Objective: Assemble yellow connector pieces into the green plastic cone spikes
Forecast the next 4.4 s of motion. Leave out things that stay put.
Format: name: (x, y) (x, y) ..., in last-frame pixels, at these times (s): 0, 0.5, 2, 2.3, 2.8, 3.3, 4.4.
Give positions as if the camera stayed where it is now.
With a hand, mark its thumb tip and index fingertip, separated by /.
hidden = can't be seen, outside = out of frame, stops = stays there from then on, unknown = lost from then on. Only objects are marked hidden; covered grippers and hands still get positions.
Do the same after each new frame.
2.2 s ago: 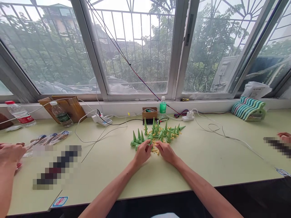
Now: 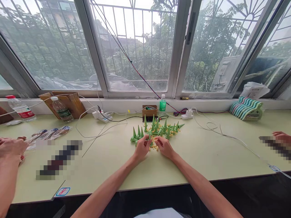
right hand: (156, 141)/(154, 141) (156, 141)/(154, 143) (156, 141)/(159, 147) (156, 141)/(158, 147) (155, 142)/(154, 144) (155, 143)/(154, 143) (157, 140)/(156, 142)

